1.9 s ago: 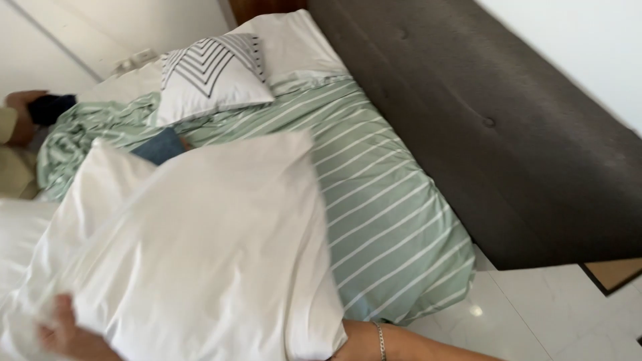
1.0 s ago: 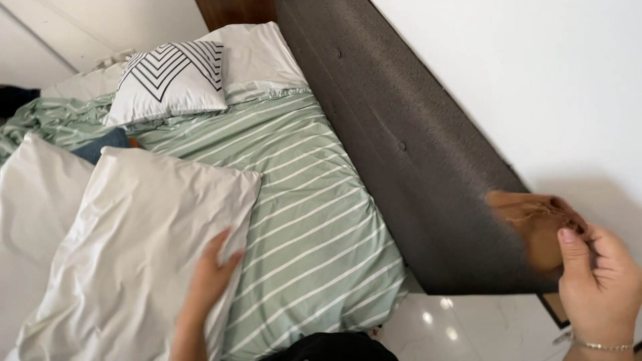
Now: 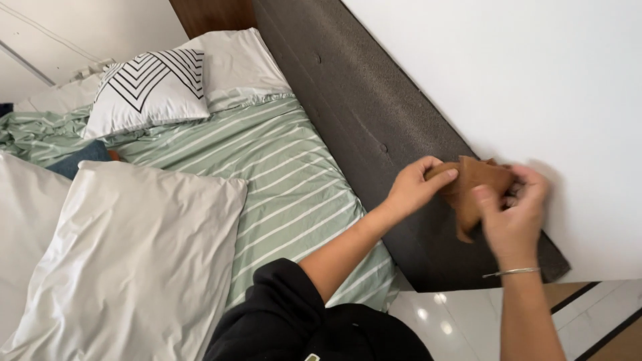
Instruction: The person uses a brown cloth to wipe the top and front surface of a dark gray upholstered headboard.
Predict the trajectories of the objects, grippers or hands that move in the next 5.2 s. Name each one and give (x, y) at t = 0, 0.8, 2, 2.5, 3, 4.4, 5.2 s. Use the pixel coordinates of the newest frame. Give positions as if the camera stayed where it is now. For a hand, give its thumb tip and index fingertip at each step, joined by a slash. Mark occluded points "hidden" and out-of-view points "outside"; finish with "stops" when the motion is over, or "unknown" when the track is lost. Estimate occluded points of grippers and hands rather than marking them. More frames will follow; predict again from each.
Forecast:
brown cloth: (473, 191) (473, 171) (447, 165) (405, 99) (474, 177) (496, 209) (496, 199)
left hand: (454, 172)/(443, 178) (475, 145)/(474, 145) (483, 198)/(459, 145) (426, 92)/(424, 77) (496, 216)/(513, 190) (508, 247)/(531, 225) (503, 237)/(527, 217)
right hand: (481, 190)/(515, 168) (526, 204)/(517, 184) (518, 224)/(529, 218) unknown

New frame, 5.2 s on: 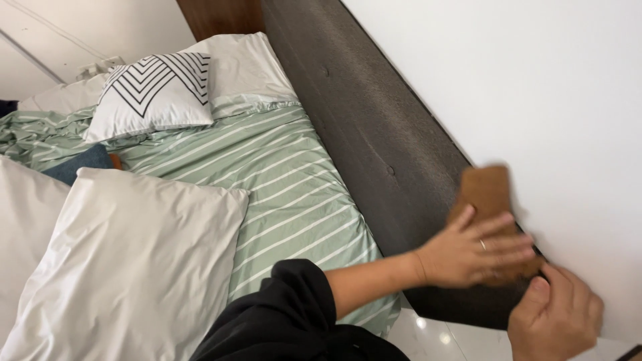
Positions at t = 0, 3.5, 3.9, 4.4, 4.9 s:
brown cloth: (492, 223) (446, 193) (426, 139) (532, 268) (442, 150)
left hand: (497, 264)/(523, 245) (469, 240)/(466, 195) (439, 149)/(454, 143) (525, 307)/(546, 289) (445, 166)/(454, 146)
right hand: (546, 280)/(545, 264) (538, 260)/(546, 255) (510, 277)/(531, 267) (577, 313)/(562, 279) (604, 317)/(572, 286)

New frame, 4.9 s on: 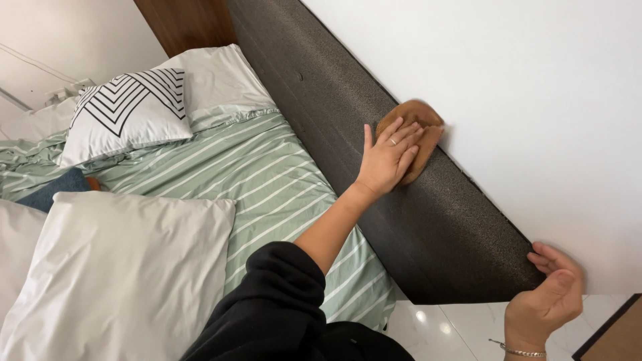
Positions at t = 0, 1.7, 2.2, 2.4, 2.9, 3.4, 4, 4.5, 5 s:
brown cloth: (413, 137) (331, 129) (455, 179) (478, 227) (383, 105) (443, 182) (428, 187) (464, 176) (442, 171)
left hand: (418, 152)/(425, 133) (337, 125)/(327, 115) (482, 223)/(496, 195) (491, 267)/(512, 242) (409, 124)/(411, 115) (441, 164)/(459, 136) (427, 172)/(424, 151) (429, 147)/(430, 108) (387, 115)/(383, 95)

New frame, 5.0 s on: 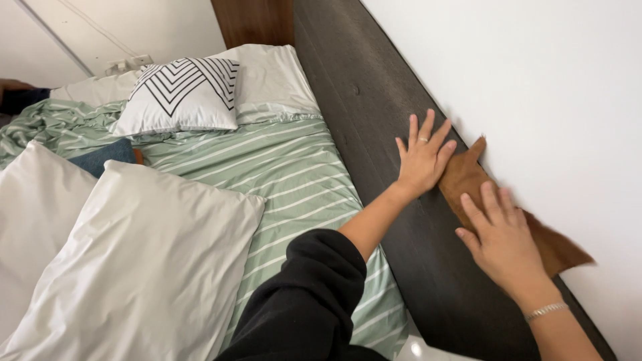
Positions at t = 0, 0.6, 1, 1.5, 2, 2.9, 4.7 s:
brown cloth: (502, 211) (455, 163) (424, 118) (420, 116) (473, 180) (435, 142) (371, 187)
left hand: (452, 142)/(449, 121) (458, 247)/(429, 205) (451, 267)/(450, 230) (457, 263)/(438, 213) (450, 204)/(446, 175) (457, 145)/(423, 121) (375, 175)/(363, 167)
right hand: (462, 231)/(468, 196) (418, 157)/(415, 131) (395, 115)/(392, 91) (397, 114)/(394, 90) (448, 173)/(444, 149) (508, 293)/(544, 271) (510, 308)/(551, 289)

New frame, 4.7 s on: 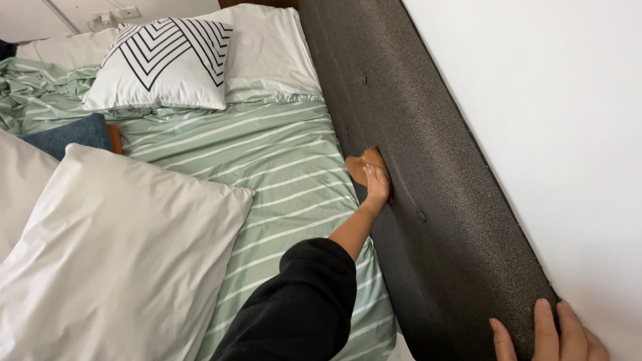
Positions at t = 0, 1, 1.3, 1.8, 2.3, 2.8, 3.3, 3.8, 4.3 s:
brown cloth: (367, 168) (474, 152) (531, 226) (515, 207) (466, 122) (523, 238) (469, 137) (542, 269) (514, 195)
left hand: (372, 156)/(361, 146) (520, 194)/(520, 162) (578, 314)/(594, 265) (549, 227)/(545, 186) (488, 127)/(485, 100) (533, 255)/(558, 227) (492, 138)/(492, 114) (555, 230)/(575, 197) (496, 138)/(503, 124)
right hand: (496, 315)/(542, 301) (519, 286)/(557, 276) (595, 304)/(610, 293) (568, 287)/(583, 284) (566, 290)/(583, 291) (573, 298)/(583, 289) (569, 295)/(583, 294) (594, 304)/(599, 284) (480, 194)/(495, 165)

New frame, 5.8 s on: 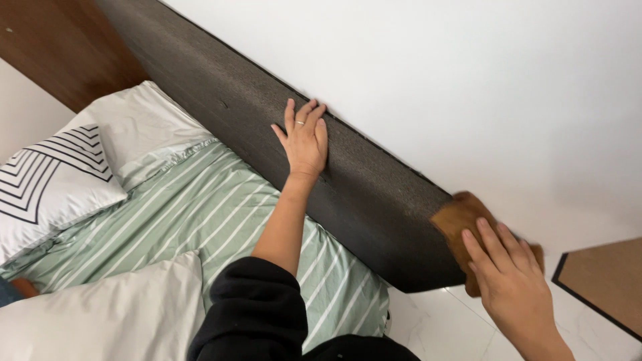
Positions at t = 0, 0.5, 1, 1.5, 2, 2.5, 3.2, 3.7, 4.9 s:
brown cloth: (481, 241) (368, 161) (404, 192) (410, 192) (354, 144) (334, 143) (265, 86) (345, 138) (256, 124)
left hand: (321, 122)/(326, 108) (321, 121)/(327, 109) (318, 118)/(323, 106) (319, 118)/(323, 106) (328, 112)/(324, 112) (360, 140)/(323, 116) (280, 79)/(267, 65) (357, 136)/(345, 112) (266, 119)/(257, 128)
right hand: (471, 259)/(463, 230) (348, 174)/(340, 147) (385, 200)/(378, 172) (392, 212)/(386, 182) (333, 160)/(328, 133) (417, 206)/(428, 180) (409, 213)/(425, 184) (408, 213)/(425, 186) (402, 210)/(423, 180)

